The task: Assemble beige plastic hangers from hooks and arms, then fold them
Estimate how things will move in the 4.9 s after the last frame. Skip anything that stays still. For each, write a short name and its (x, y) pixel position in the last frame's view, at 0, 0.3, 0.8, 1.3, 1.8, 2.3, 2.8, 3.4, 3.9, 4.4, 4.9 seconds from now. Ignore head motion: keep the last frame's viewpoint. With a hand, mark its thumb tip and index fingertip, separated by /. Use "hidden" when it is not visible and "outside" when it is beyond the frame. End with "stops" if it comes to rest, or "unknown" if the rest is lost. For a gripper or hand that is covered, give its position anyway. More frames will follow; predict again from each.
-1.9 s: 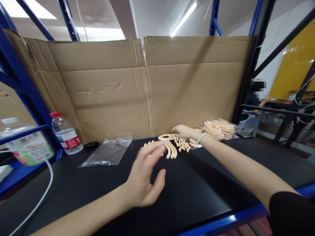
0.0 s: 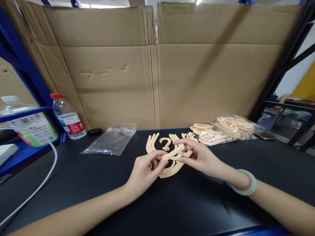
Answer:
beige hanger body arm: (172, 159) (165, 148) (154, 143) (166, 171) (156, 178) (154, 184) (154, 182) (154, 183) (154, 182) (154, 182) (154, 185)
beige hanger hook: hidden (166, 155) (160, 150) hidden hidden hidden hidden hidden hidden hidden hidden
beige curved hanger arm: (171, 172) (169, 165) (171, 159) (171, 174) (160, 186) (158, 186) (158, 185) (159, 184) (158, 184) (159, 185) (159, 187)
small beige hanger extension: hidden hidden (182, 133) (193, 148) (193, 153) (192, 154) (190, 153) (196, 162) (196, 167) (199, 174) (199, 171)
left hand: (167, 161)/(167, 156) (160, 155)/(160, 151) (153, 152)/(154, 146) (173, 180)/(178, 170) (172, 165)/(172, 164) (173, 165)/(175, 170) (171, 165)/(174, 173) (173, 168)/(170, 178) (172, 167)/(167, 178) (173, 168)/(166, 178) (173, 167)/(171, 178)
right hand: (179, 159)/(173, 145) (179, 158)/(179, 159) (185, 141)/(188, 145) (181, 150)/(181, 149) (176, 159)/(175, 155) (176, 163)/(173, 161) (175, 162)/(175, 164) (180, 162)/(175, 170) (180, 163)/(176, 171) (179, 167)/(177, 174) (180, 165)/(176, 171)

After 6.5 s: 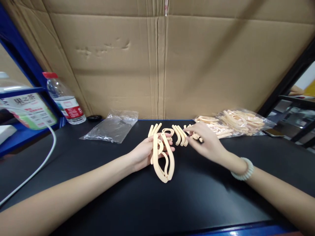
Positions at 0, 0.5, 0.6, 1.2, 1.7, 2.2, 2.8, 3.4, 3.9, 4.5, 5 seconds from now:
beige hanger body arm: (156, 159) (158, 156) (158, 166) (162, 153) (158, 150) (159, 152) (161, 154) (160, 155) (160, 149) (163, 148) (162, 159)
beige hanger hook: (164, 155) (167, 151) (167, 157) (169, 146) (167, 145) (168, 145) (171, 149) (175, 163) (174, 174) (164, 168) (162, 176)
beige curved hanger arm: (171, 157) (180, 145) (183, 149) (179, 159) (188, 125) (186, 132) stops
small beige hanger extension: hidden hidden hidden hidden hidden hidden hidden hidden (182, 153) (190, 163) (193, 175)
left hand: (166, 142)/(170, 136) (159, 133)/(171, 141) (164, 139)/(170, 145) (164, 141)/(165, 149) (161, 138)/(163, 147) (161, 138)/(164, 148) (166, 141)/(166, 151) (165, 141)/(165, 150) (165, 142)/(166, 149) (167, 149)/(171, 144) (166, 153)/(167, 155)
right hand: (187, 141)/(183, 136) (174, 165)/(176, 164) (176, 160)/(179, 163) (175, 160)/(181, 166) (190, 141)/(186, 145) (189, 140)/(186, 143) (184, 149)/(175, 143) (180, 161)/(170, 163) (184, 143)/(176, 136) (177, 147)/(173, 151) (174, 154)/(177, 165)

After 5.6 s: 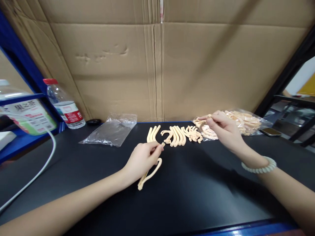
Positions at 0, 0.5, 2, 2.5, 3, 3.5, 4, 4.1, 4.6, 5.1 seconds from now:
beige hanger body arm: (147, 170) (157, 163) (151, 167) (140, 144) (147, 137) (145, 127) stops
beige hanger hook: (156, 169) (169, 153) (184, 153) (178, 134) (173, 135) hidden hidden hidden hidden hidden
left hand: (163, 146)/(162, 156) (158, 138)/(155, 146) (177, 175)/(169, 177) (160, 152)/(159, 156) (148, 147)/(152, 148) (162, 161)/(161, 141) (161, 150)/(158, 134) stops

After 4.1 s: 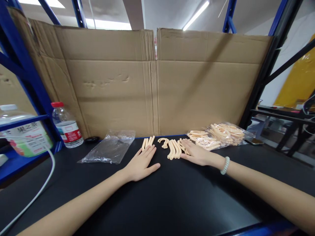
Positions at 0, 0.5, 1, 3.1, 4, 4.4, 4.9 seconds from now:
left hand: (160, 165)/(157, 149) (160, 164)/(157, 148) (160, 164)/(158, 149) (190, 197)/(201, 192) (145, 155)/(150, 146) (145, 155)/(151, 149) (148, 154)/(151, 153)
right hand: (179, 154)/(179, 140) (177, 141)/(176, 135) (169, 149)/(169, 149) (181, 146)/(179, 151) (178, 154)/(174, 155) (167, 147)/(160, 144) (166, 148)/(162, 146)

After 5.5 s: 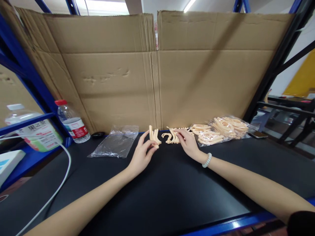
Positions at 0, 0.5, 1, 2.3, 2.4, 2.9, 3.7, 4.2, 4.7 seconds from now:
beige hanger body arm: (151, 137) (161, 149) (152, 153) (155, 154) (155, 154) (157, 151) (155, 147) stops
beige hanger hook: (172, 134) (175, 146) (181, 144) (174, 145) (174, 144) (174, 144) (168, 143) stops
beige curved hanger arm: (181, 134) (181, 134) (181, 134) (181, 134) (181, 134) (181, 134) (181, 135) (181, 133) (180, 124)
left hand: (155, 147)/(157, 147) (169, 158)/(161, 157) (166, 156)/(160, 158) (169, 159)/(163, 159) (169, 158)/(162, 157) (169, 157)/(162, 148) (169, 156)/(164, 154) stops
right hand: (177, 134)/(172, 133) (174, 146)/(172, 145) (173, 151)/(174, 148) (169, 155)/(171, 156) (169, 154)/(171, 156) (172, 150)/(170, 152) (182, 141)/(180, 143) (182, 137)/(180, 140) (187, 130)/(184, 130)

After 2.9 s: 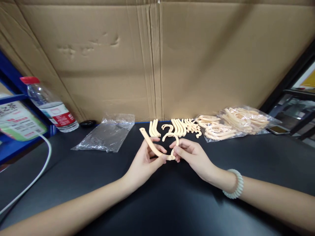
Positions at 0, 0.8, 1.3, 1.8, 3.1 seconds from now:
beige hanger body arm: (153, 147) (151, 142) (151, 141) (150, 141) (153, 145)
beige hanger hook: (176, 140) (168, 137) (169, 136) (167, 136) (159, 148)
beige curved hanger arm: (185, 127) (185, 127) (185, 125) (185, 113) (176, 141)
left hand: (169, 156)/(161, 143) (168, 155)/(162, 151) (169, 154)/(162, 150) (168, 154)/(161, 150) (170, 162)/(162, 154)
right hand: (173, 148)/(170, 149) (185, 135)/(182, 136) (186, 130)/(182, 133) (194, 122)/(190, 122) (172, 153)/(170, 149)

